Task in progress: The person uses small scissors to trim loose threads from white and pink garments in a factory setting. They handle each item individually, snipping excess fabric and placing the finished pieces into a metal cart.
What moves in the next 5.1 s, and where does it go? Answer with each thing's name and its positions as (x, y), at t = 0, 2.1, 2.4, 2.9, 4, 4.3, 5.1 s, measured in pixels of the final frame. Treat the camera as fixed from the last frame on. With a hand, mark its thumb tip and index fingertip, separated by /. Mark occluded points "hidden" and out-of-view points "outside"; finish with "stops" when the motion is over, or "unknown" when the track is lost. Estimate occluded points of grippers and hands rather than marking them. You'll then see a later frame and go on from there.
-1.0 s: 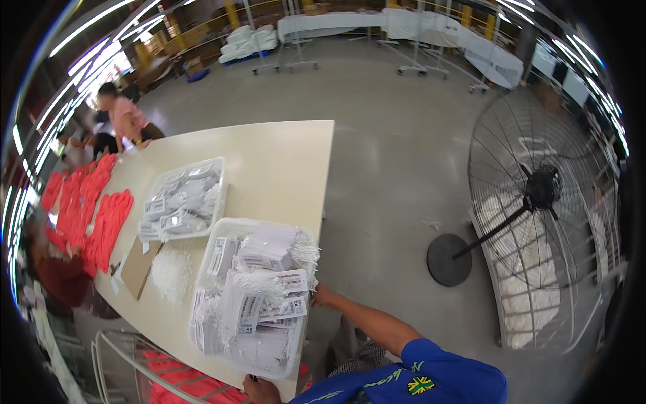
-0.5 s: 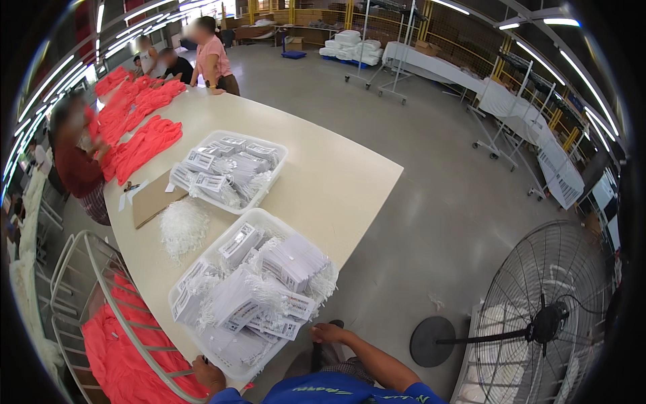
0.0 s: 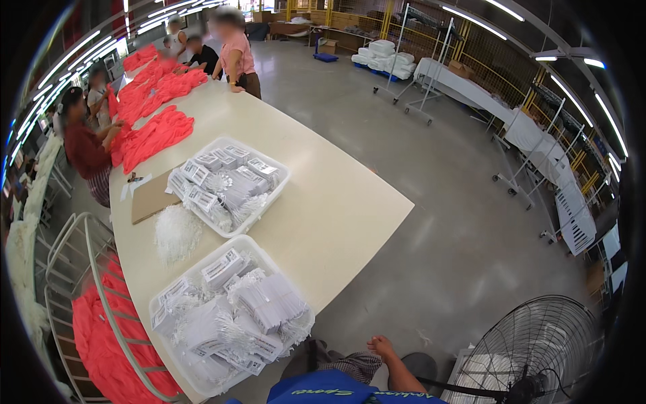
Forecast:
pink and blue thread snips: hidden (328, 248) (328, 242) (334, 239) (311, 190) (287, 169) (286, 172)
left hand: (208, 384)/(205, 386) (339, 232)/(331, 230) (339, 228)/(333, 225) (341, 231)/(334, 231) (320, 191)/(317, 189) (295, 165)/(291, 163) (297, 164)/(297, 162)
right hand: (371, 337)/(369, 339) (375, 203)/(373, 200) (375, 200)/(374, 198) (371, 198)/(370, 197) (369, 190)/(367, 193) (339, 171)/(338, 172) (325, 156)/(323, 156)

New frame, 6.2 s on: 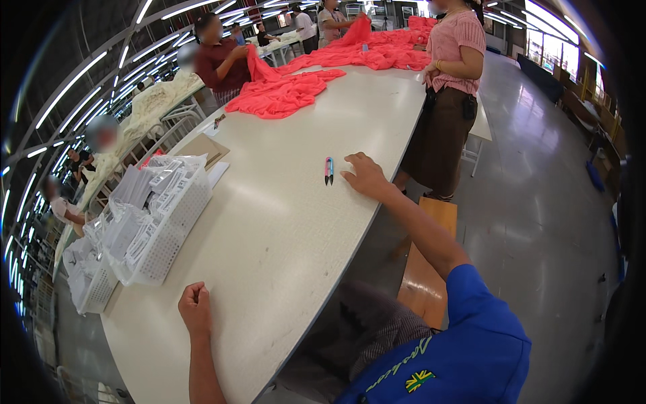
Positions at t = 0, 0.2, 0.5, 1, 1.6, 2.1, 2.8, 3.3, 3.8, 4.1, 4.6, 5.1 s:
pink and blue thread snips: (329, 171) (332, 175) (323, 173) (308, 169) (319, 162) (315, 164) (301, 179) (296, 182) (226, 245) (220, 267) (230, 243) (228, 237)
left hand: (204, 289)/(205, 286) (206, 289)/(208, 286) (211, 290)/(212, 288) (212, 293)/(213, 290) (214, 290)/(214, 287) (215, 290)/(215, 286) (215, 292)/(215, 288) (217, 287)/(218, 284) (203, 280)/(195, 272) (206, 290)/(193, 277) (206, 290)/(199, 283) (206, 291)/(201, 284)
right hand: (342, 174)/(347, 158) (334, 181)/(329, 167) (308, 180)/(311, 173) (314, 169)/(310, 161) (326, 162)/(324, 157) (320, 161)/(321, 163) (305, 179)/(309, 176) (298, 183)/(302, 182) (225, 239)/(233, 245) (225, 272)/(223, 262) (233, 251)/(233, 241) (234, 241)/(234, 235)

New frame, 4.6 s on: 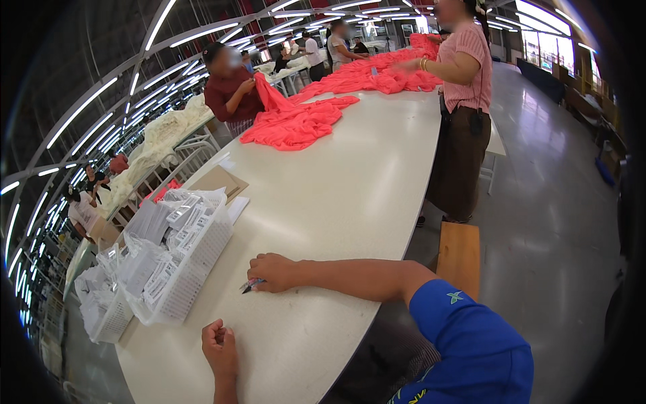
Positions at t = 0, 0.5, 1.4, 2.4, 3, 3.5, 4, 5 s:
pink and blue thread snips: (252, 284) (250, 277) (248, 294) (247, 328) stops
left hand: (229, 332)/(221, 324) (228, 332)/(223, 325) (228, 332)/(221, 324) (249, 338)/(240, 330) (244, 337)/(240, 334) stops
right hand: (256, 291)/(255, 282) (256, 281)/(256, 275) (254, 294)/(253, 291) (251, 323)/(250, 320) (257, 328)/(248, 321) (259, 328)/(251, 320) (254, 323)/(250, 321) (254, 322)/(250, 320)

